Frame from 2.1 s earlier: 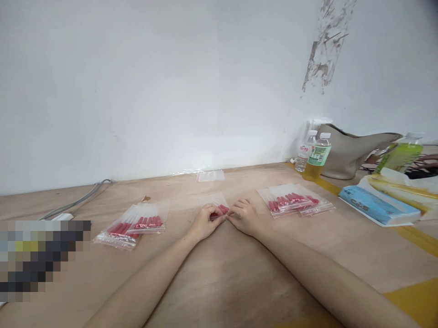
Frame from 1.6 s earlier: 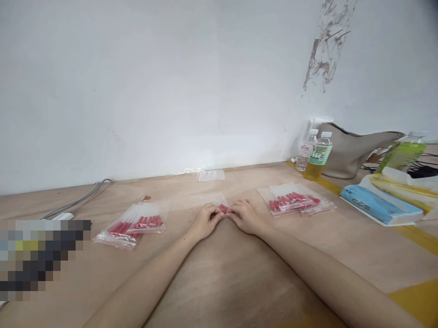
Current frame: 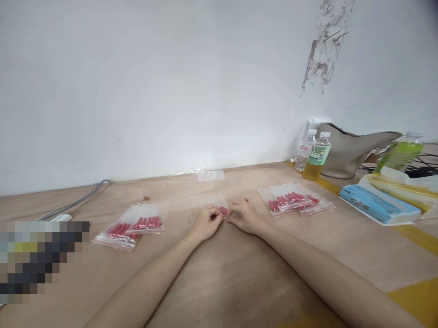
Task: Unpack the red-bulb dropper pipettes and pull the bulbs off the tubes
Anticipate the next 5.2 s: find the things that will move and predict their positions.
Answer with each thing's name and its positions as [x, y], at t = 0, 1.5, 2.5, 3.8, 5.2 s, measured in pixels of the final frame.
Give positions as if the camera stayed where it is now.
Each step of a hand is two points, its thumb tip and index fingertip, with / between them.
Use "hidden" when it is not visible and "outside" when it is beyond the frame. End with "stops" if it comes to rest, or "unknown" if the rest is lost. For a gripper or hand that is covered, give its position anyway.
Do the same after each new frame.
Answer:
clear zip bag: [216, 205] [215, 211] [211, 222] [210, 221] [200, 218]
bunch of red-bulb pipettes: hidden hidden [217, 219] [224, 217] [242, 205]
bunch of red-bulb pipettes: hidden hidden hidden [213, 222] [203, 216]
left hand: [223, 215]/[226, 220] [214, 207]/[218, 210] [207, 230]/[209, 215] [205, 228]/[209, 215] [196, 226]/[200, 216]
right hand: [228, 219]/[228, 218] [223, 219]/[220, 221] [226, 230]/[220, 220] [229, 225]/[226, 220] [244, 210]/[241, 207]

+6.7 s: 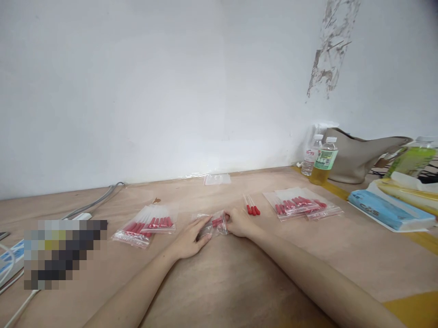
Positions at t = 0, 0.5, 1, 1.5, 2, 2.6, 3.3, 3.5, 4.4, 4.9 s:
clear zip bag: [211, 224] [211, 223] [211, 223] [201, 226] [202, 233] [162, 215] stops
clear zip bag: [159, 219] [159, 219] [159, 219] [159, 219] [159, 219] [159, 219] [176, 214] [205, 215] [216, 222] [216, 223]
bunch of red-bulb pipettes: [216, 222] [225, 217] [247, 191] [242, 205] stops
left hand: [210, 235]/[212, 215] [209, 235]/[213, 216] [220, 230]/[223, 214] [218, 223]/[214, 212] [201, 226]/[198, 220] [158, 224]/[170, 215] [187, 215]/[191, 207] [219, 225]/[221, 217] [220, 232]/[221, 236] [222, 234]/[222, 235]
right hand: [221, 226]/[223, 223] [226, 219]/[227, 215] [252, 193]/[248, 189] [244, 215]/[238, 214] [241, 221]/[237, 222] [242, 221]/[238, 221] [242, 220]/[238, 221] [240, 222]/[233, 213] [233, 227]/[231, 230] [230, 228]/[229, 231]

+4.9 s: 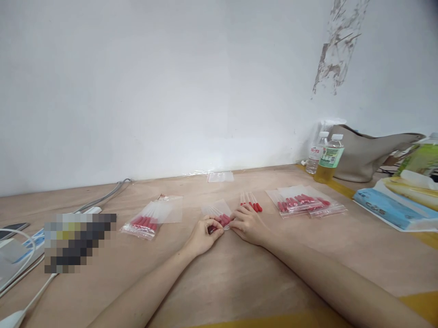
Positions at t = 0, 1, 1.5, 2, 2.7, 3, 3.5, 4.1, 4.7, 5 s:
clear zip bag: [217, 217] [222, 222] [224, 229] [220, 229] [219, 225] [216, 225] [213, 225] [213, 225] [214, 231] [214, 231]
bunch of red-bulb pipettes: hidden hidden hidden [226, 226] [229, 223] [238, 214] [250, 197] [248, 205] stops
left hand: [224, 229]/[224, 231] [215, 216]/[219, 215] [222, 236]/[224, 222] [217, 234]/[218, 221] [215, 230]/[218, 226] [211, 229]/[214, 225] [209, 228]/[212, 224] [211, 231]/[212, 218] [213, 234]/[218, 220] [213, 236]/[218, 220]
right hand: [231, 224]/[230, 226] [235, 235]/[234, 237] [237, 223]/[235, 225] [232, 237]/[229, 226] [234, 226]/[229, 221] [244, 211]/[242, 210] [254, 198]/[249, 196] [246, 208]/[245, 207] [228, 240]/[230, 228] [228, 235]/[231, 230]

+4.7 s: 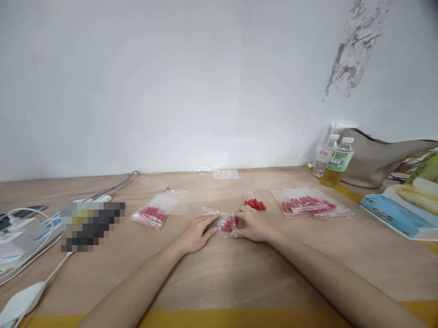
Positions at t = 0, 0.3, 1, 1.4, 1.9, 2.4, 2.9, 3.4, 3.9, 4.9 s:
clear zip bag: [220, 223] [220, 223] [222, 222] [217, 221] [215, 218] [214, 219] [213, 218] [211, 218] [205, 220] [202, 219]
bunch of red-bulb pipettes: [228, 222] [230, 222] [234, 220] [251, 199] [242, 198] [239, 200] stops
single red-bulb pipette: hidden hidden [228, 224] [228, 224] [228, 224] [228, 224] [226, 224] [251, 185] [245, 200] [244, 201]
left hand: [217, 228]/[222, 215] [217, 229]/[222, 215] [216, 230]/[221, 215] [213, 229]/[218, 218] [209, 226]/[213, 216] [209, 226]/[213, 215] [209, 226]/[213, 216] [207, 222]/[210, 214] [222, 228]/[224, 213] [191, 208]/[188, 208]
right hand: [231, 235]/[233, 223] [231, 229]/[234, 225] [239, 226]/[238, 218] [260, 193]/[257, 190] [244, 202]/[236, 199] [240, 210]/[236, 209] [231, 224]/[229, 221] [257, 188]/[256, 190] [243, 202]/[249, 203] [227, 231]/[223, 223]

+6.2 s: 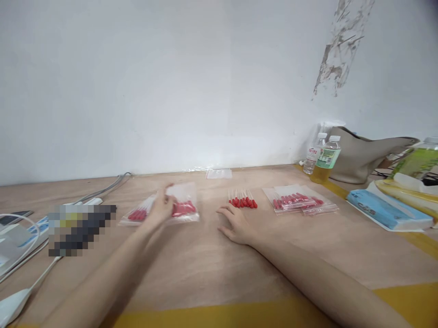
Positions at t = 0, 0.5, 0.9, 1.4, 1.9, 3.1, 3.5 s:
clear zip bag: [181, 205] [208, 217] [204, 214] [204, 215] [203, 215] [203, 218] [207, 229]
left hand: [173, 198]/[174, 188] [207, 221]/[207, 217] [210, 224]/[213, 226] [212, 228]/[210, 229] [212, 228]/[209, 228] [204, 215]/[206, 218] [206, 234]/[212, 221]
right hand: [221, 229]/[216, 214] [222, 223]/[219, 224] [221, 223]/[219, 220] [221, 223]/[218, 226] [220, 224]/[217, 227] [216, 230]/[214, 233] [226, 221]/[223, 222]

